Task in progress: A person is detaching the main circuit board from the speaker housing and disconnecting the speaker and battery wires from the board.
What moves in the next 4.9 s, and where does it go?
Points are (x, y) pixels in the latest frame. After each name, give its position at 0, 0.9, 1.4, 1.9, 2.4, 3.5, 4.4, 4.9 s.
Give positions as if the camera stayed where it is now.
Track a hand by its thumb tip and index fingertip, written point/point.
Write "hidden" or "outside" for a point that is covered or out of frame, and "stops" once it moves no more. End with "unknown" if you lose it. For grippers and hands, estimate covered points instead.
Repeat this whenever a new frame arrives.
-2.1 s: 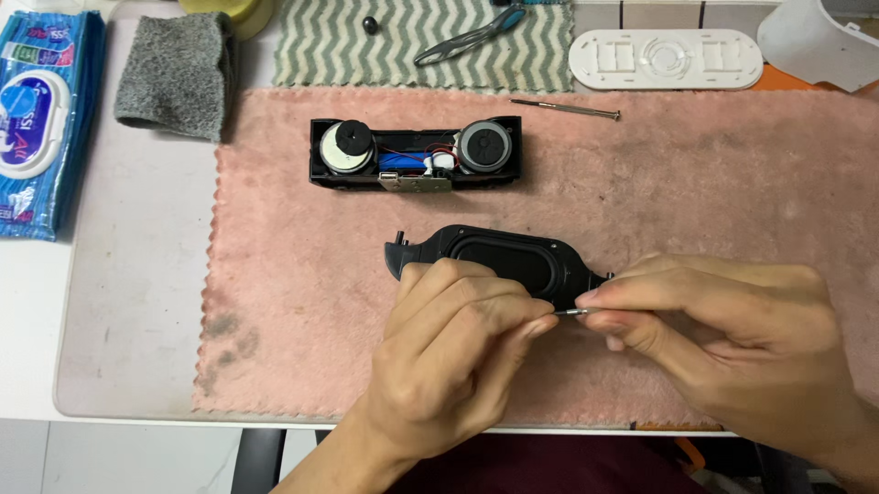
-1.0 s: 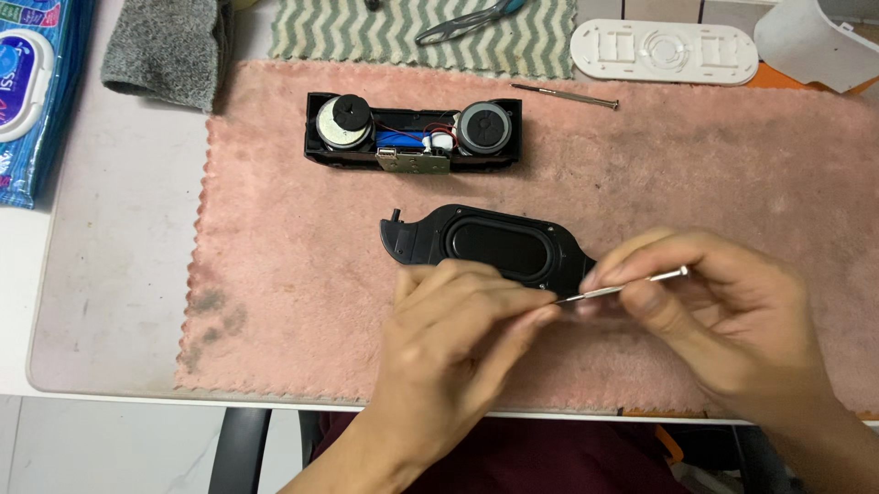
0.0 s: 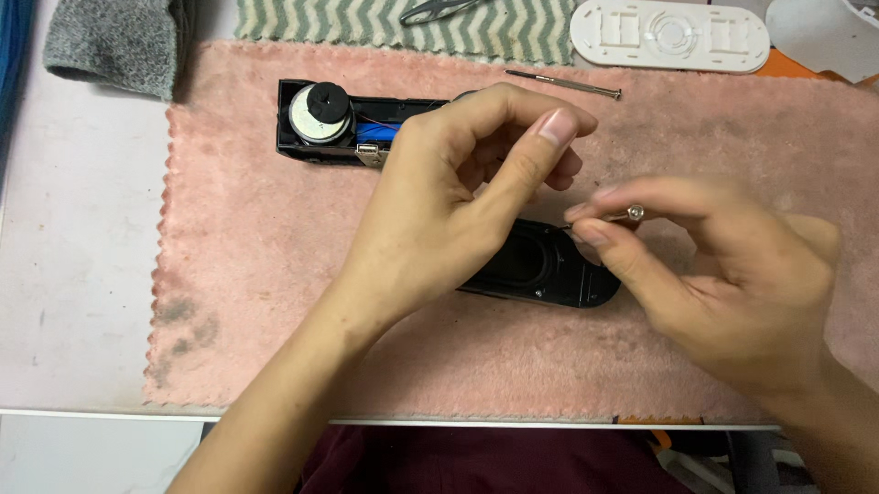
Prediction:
small silver precision screwdriver: (599, 221) (588, 203) hidden hidden hidden (689, 182) (701, 173) (680, 179)
left hand: (565, 132)/(590, 138) (558, 179)/(581, 185) (590, 216)/(607, 208) (584, 228)/(598, 212) (591, 220)/(611, 205) (583, 249)/(539, 236) (516, 232)/(525, 254) (564, 235)/(534, 237)
right hand: (581, 229)/(608, 205) (581, 212)/(617, 188) (583, 206)/(593, 188) (581, 198)/(593, 190) (587, 190)/(606, 163) (702, 176)/(728, 143) (721, 158)/(753, 148) (683, 169)/(715, 155)

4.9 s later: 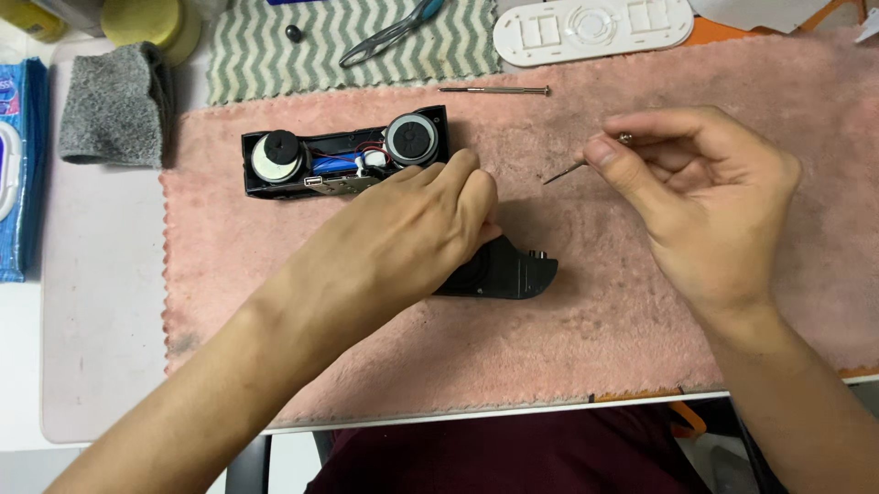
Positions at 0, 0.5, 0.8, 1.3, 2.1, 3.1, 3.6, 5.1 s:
black speaker cover with oval radiator: (456, 272) (456, 272) (456, 272) (456, 272) (388, 270) (387, 270) (394, 271) (382, 283)
small silver precision screwdriver: (588, 159) (596, 165) (591, 167) (605, 167) (380, 264) (360, 275) (355, 290) hidden
left hand: (494, 227)/(464, 233) (480, 238)/(475, 226) (473, 228)/(456, 240) (456, 203)/(476, 205) (368, 315)/(344, 242) (369, 310)/(345, 238) (369, 312)/(345, 242) (366, 323)/(346, 249)
right hand: (588, 150)/(612, 132) (605, 148)/(632, 135) (601, 150)/(629, 136) (616, 148)/(644, 138) (374, 255)/(387, 236) (365, 269)/(364, 251) (366, 288)/(359, 268) (363, 280)/(338, 301)

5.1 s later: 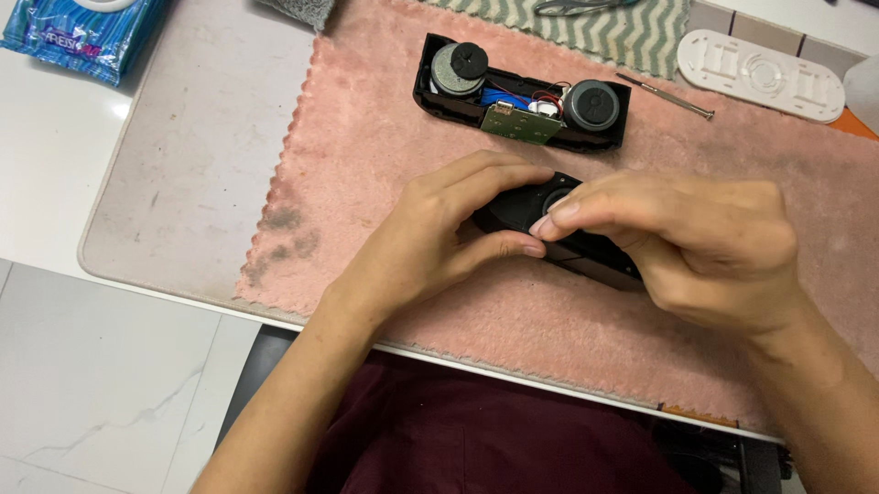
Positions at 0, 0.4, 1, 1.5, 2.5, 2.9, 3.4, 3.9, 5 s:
black speaker cover with oval radiator: (569, 229) (574, 223) (573, 226) (568, 217) (596, 232) (596, 236) (596, 230) stops
small silver precision screwdriver: hidden hidden (580, 215) (654, 206) (781, 192) (772, 212) (750, 208) (766, 202) (735, 239)
left hand: (546, 261)/(550, 182) (544, 259)/(553, 178) (544, 262)/(552, 179) (548, 239)/(557, 222) (564, 228)/(554, 228) (563, 219)/(557, 214) (541, 214)/(546, 223) (545, 237)/(554, 237) (570, 212)/(542, 211)
right hand: (582, 216)/(562, 226) (564, 228)/(575, 189) (579, 216)/(575, 202) (579, 228)/(561, 185) (787, 203)/(819, 148) (783, 212)/(822, 167) (763, 200)/(800, 165) (779, 199)/(806, 157) (734, 240)/(775, 231)

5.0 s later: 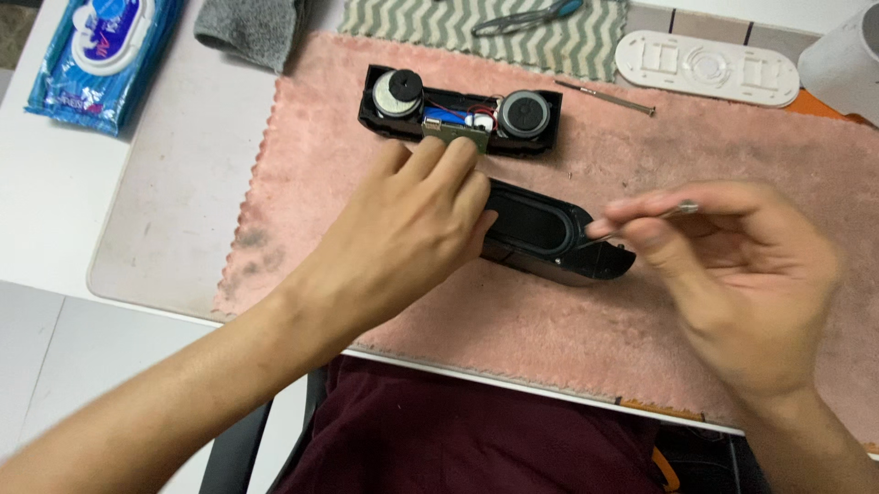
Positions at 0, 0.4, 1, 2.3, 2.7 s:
black speaker cover with oval radiator: (527, 228) (498, 229) (497, 226) (524, 228) (533, 223)
small silver precision screwdriver: (632, 226) (494, 200) (478, 206) (724, 109) (742, 107)
left hand: (491, 213)/(464, 213) (464, 249)/(467, 222) (459, 248)/(466, 228) (476, 236)/(466, 241) (597, 153)/(574, 162)
right hand: (632, 227)/(664, 216) (491, 207)/(504, 183) (473, 210)/(477, 194) (737, 102)/(784, 40) (748, 100)/(794, 52)

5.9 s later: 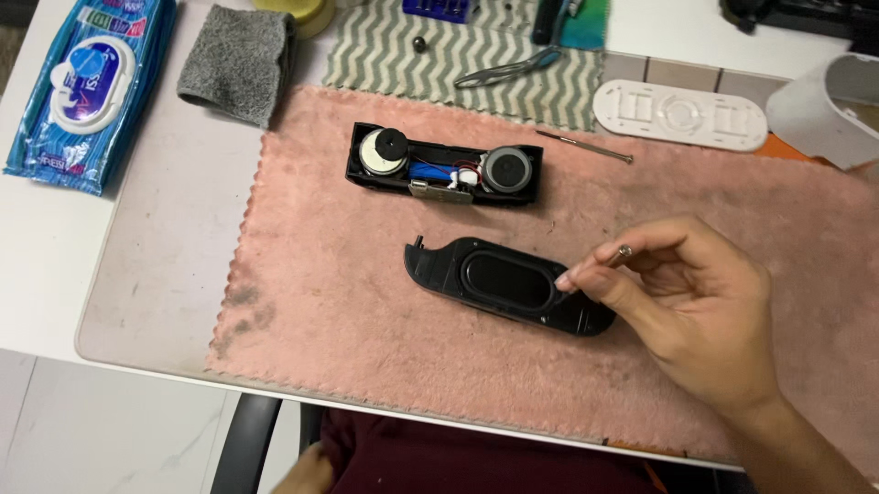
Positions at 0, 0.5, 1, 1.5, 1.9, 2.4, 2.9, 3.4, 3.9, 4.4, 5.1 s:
black speaker cover with oval radiator: (508, 284) (508, 284) (512, 295) (501, 289) (505, 294) (506, 291) (505, 293) (508, 297) (498, 299) stops
small silver precision screwdriver: (593, 277) (581, 330) (576, 338) (572, 333) (581, 328) (586, 333) (580, 336) hidden hidden hidden hidden
left hand: (340, 458)/(346, 470) (473, 361)/(472, 356) (528, 323)/(576, 324) (560, 345)/(566, 334) (575, 342)/(553, 333) (574, 343)/(539, 335) (571, 344)/(533, 331) (574, 355)/(537, 340) (567, 350)/(533, 339) (566, 345)/(529, 346) (570, 337)/(521, 322)
right hand: (582, 286)/(607, 270) (557, 318)/(580, 309) (544, 336)/(561, 324) (551, 321)/(564, 330) (555, 321)/(570, 331) (560, 342)/(563, 340) (558, 349)/(558, 347) (550, 336)/(607, 345) (539, 338)/(589, 345) (588, 307)/(568, 342) (579, 308)/(605, 341)

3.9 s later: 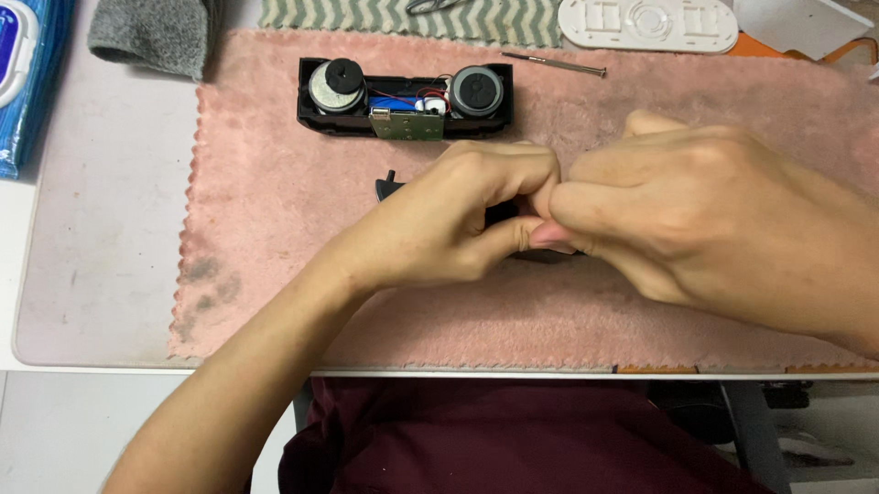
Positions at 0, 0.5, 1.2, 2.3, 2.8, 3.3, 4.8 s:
black speaker cover with oval radiator: (492, 215) (488, 214) (492, 219) (494, 289) (494, 289) (491, 252) (461, 176)
small silver precision screwdriver: hidden hidden hidden (596, 226) (639, 146) (624, 134) (624, 134)
left hand: (579, 247)/(539, 245) (577, 243)/(536, 251) (579, 241)/(521, 231) unknown
right hand: (544, 246)/(601, 246) (596, 200)/(577, 246) (585, 204)/(618, 239) (585, 230)/(594, 226) (636, 139)/(633, 132) outside (443, 53)/(443, 5)

